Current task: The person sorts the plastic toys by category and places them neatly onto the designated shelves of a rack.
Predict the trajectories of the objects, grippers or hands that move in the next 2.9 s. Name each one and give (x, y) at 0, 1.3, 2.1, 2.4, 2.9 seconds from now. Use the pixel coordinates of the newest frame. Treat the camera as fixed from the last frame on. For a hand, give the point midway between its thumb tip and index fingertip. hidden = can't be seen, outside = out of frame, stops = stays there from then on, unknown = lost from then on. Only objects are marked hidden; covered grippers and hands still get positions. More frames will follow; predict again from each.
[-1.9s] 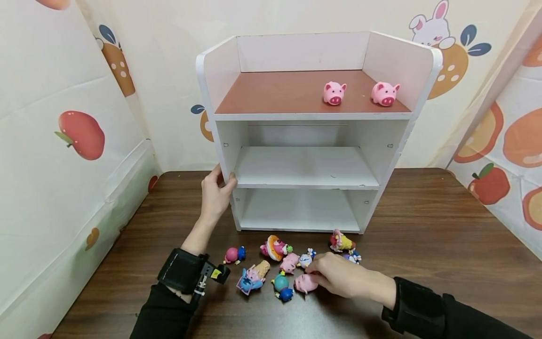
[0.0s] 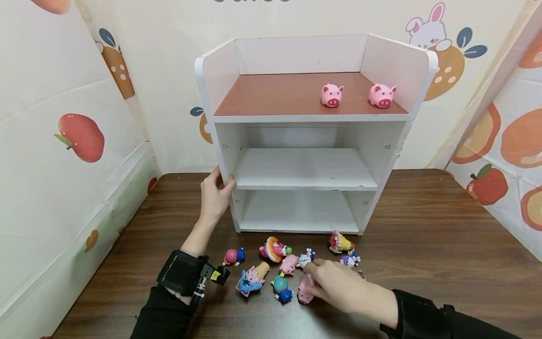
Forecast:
pink pig toy: (306, 289) (306, 285) (310, 229) (307, 203) (299, 150)
right hand: (306, 286) (304, 286) (306, 233) (303, 207) (297, 153)

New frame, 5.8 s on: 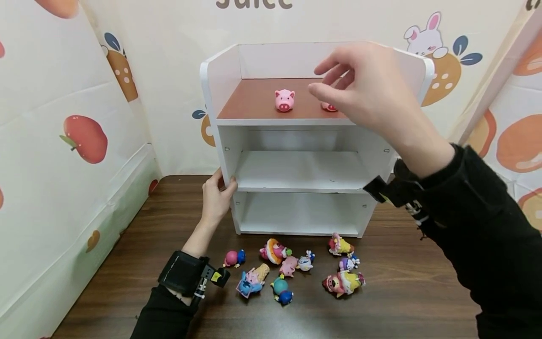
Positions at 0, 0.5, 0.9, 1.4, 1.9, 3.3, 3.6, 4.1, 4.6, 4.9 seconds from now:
left hand: (232, 172) (232, 173) (232, 173) (231, 173) (232, 173) (231, 176) (225, 182) (255, 211) (288, 252) (292, 264)
right hand: (314, 83) (349, 127) (378, 145) (404, 156) (386, 157) stops

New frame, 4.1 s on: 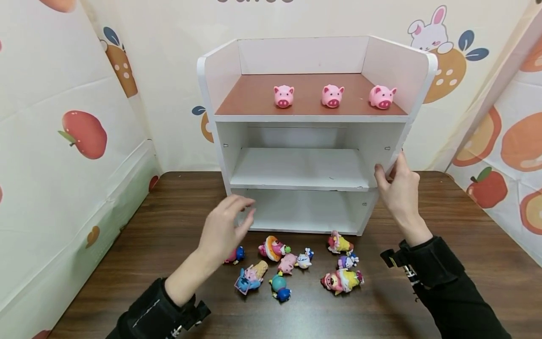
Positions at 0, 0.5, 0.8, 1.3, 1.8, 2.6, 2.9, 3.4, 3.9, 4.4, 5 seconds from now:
pink pig toy: (287, 264) (287, 264) (287, 264) (292, 263) (293, 261) (289, 267) (290, 266) (292, 269) (292, 270) (288, 266) (275, 244)
left hand: (253, 209) (286, 250) (290, 262) (290, 270) (290, 267) (283, 269) (292, 267) (292, 275) (291, 277) (289, 271) (279, 248)

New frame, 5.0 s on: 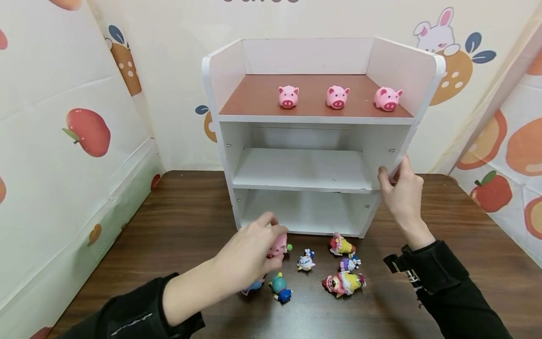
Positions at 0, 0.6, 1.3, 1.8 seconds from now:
pink pig toy: (278, 245) (263, 185) (249, 109) (243, 100)
left hand: (282, 250) (270, 188) (255, 106) (249, 90)

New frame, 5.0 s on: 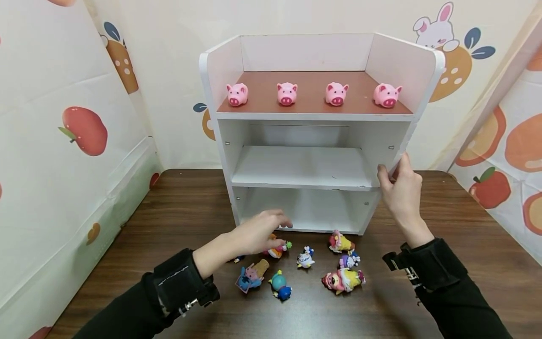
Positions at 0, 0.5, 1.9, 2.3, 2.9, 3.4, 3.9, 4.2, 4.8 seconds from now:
pink bear figure with orange donut ring: (277, 248) (279, 246) (275, 241) (268, 240) (268, 243) (266, 244) (262, 243) stops
left hand: (289, 237) (289, 251) (280, 248) (273, 247) (275, 249) (271, 242) (266, 243) stops

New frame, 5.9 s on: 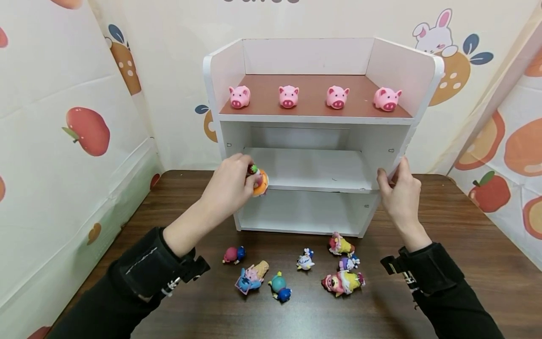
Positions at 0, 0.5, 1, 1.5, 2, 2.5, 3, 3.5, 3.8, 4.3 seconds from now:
pink bear figure with orange donut ring: (258, 181) (260, 167) (259, 166) (259, 166) (258, 166) (258, 165) (251, 163) stops
left hand: (256, 176) (255, 160) (255, 158) (255, 158) (253, 156) (258, 157) (269, 201) (264, 262) (257, 280) (254, 292)

